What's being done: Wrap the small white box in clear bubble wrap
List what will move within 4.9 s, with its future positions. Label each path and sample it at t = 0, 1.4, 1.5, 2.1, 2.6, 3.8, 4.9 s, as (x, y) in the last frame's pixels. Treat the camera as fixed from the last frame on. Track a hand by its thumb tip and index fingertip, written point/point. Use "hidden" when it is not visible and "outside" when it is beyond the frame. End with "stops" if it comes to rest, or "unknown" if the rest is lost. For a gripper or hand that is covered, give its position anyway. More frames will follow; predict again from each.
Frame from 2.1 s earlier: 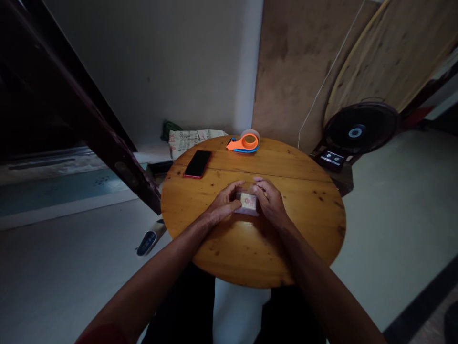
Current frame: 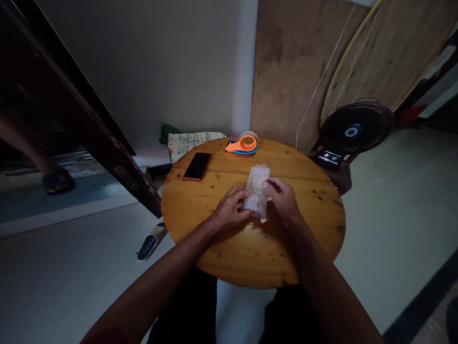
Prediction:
clear bubble wrap sheet: (256, 193) (256, 195) (256, 195) (252, 195) (251, 196) (253, 193) (252, 206)
left hand: (249, 212)/(252, 199) (233, 201)/(245, 198) (233, 201)/(245, 198) (233, 206)/(237, 182) (232, 205)/(232, 183) (239, 204)/(242, 199) (244, 207)/(245, 189)
right hand: (264, 184)/(262, 184) (272, 187)/(268, 180) (274, 188)/(266, 182) (268, 194)/(255, 187) (271, 190)/(273, 186) (265, 189)/(265, 197) (264, 206)/(260, 194)

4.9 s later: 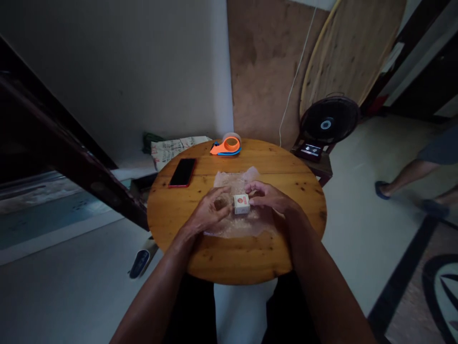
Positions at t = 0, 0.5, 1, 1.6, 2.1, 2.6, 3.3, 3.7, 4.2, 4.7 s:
small white box: (242, 204) (241, 200) (271, 180) stops
clear bubble wrap sheet: (238, 204) (237, 204) (230, 199) (229, 199) (233, 200) (231, 201) (230, 203) (230, 201) (232, 207) (230, 206)
left hand: (231, 206)/(231, 189) (235, 223)/(233, 191) (224, 215)/(230, 200) (225, 215)/(235, 197) (226, 218)/(232, 200) (218, 221)/(224, 202) (221, 218)/(221, 205) stops
right hand: (250, 203)/(245, 192) (246, 207)/(242, 197) (270, 185)/(274, 177) (235, 199)/(232, 194) (246, 192)/(247, 188) (248, 197)/(248, 190) (252, 203)/(252, 198) stops

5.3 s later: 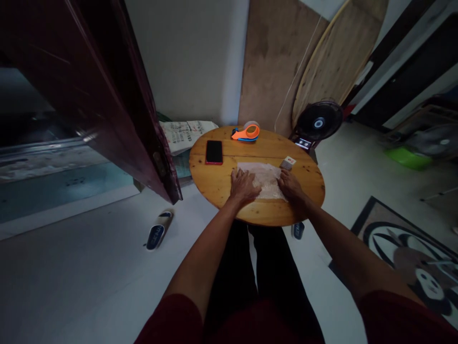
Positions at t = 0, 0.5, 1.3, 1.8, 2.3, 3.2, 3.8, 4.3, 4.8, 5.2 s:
small white box: (288, 163) (288, 163) (288, 163) (288, 163) (288, 163) (287, 163) (276, 163) (264, 169) (261, 176) (260, 177)
left hand: (259, 187)/(254, 178) (258, 188)/(255, 177) (256, 187)/(255, 174) (256, 187)/(255, 174) (261, 177)/(254, 177) (264, 176)/(261, 165) (268, 181)/(267, 171) (256, 170)/(260, 162) (253, 172)/(254, 166) (253, 171)/(254, 166)
right hand: (278, 178)/(275, 177) (279, 177)/(275, 175) (282, 177)/(279, 176) (281, 178)/(277, 172) (276, 168)/(275, 168) (289, 165)/(292, 155) (287, 161)/(278, 153) (272, 170)/(266, 161) (268, 180)/(263, 172) (268, 181)/(263, 173)

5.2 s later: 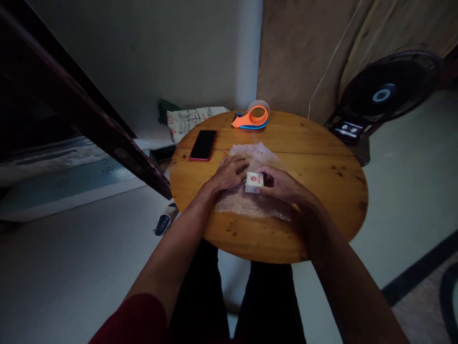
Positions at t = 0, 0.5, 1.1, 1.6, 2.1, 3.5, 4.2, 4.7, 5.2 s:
clear bubble wrap sheet: (251, 186) (252, 186) (250, 186) (251, 187) (256, 186) (257, 169) stops
left hand: (245, 174)/(250, 165) (245, 174)/(250, 164) (245, 174)/(252, 164) (240, 166)/(248, 157) (242, 214)/(245, 213) (254, 178)/(248, 180) (254, 177)/(248, 180) (252, 177)/(253, 169) (252, 176)/(253, 170)
right hand: (257, 192)/(253, 178) (261, 193)/(254, 180) (259, 191)/(254, 179) (259, 191)/(253, 178) (260, 191)/(254, 177) (265, 178)/(267, 181) (267, 177)/(269, 180) (267, 177)/(270, 178) (268, 175)/(265, 174)

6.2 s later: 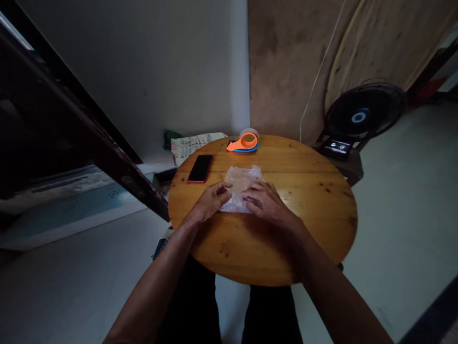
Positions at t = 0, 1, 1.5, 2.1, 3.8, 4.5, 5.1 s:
clear bubble wrap sheet: (242, 189) (240, 190) (246, 189) (254, 183) (253, 190) (255, 187) (247, 185)
left hand: (233, 196)/(233, 188) (230, 202)/(221, 201) (241, 197)/(234, 200) (241, 206)/(245, 207) (245, 210)/(251, 207) (246, 212)/(254, 207) (246, 212)/(255, 208)

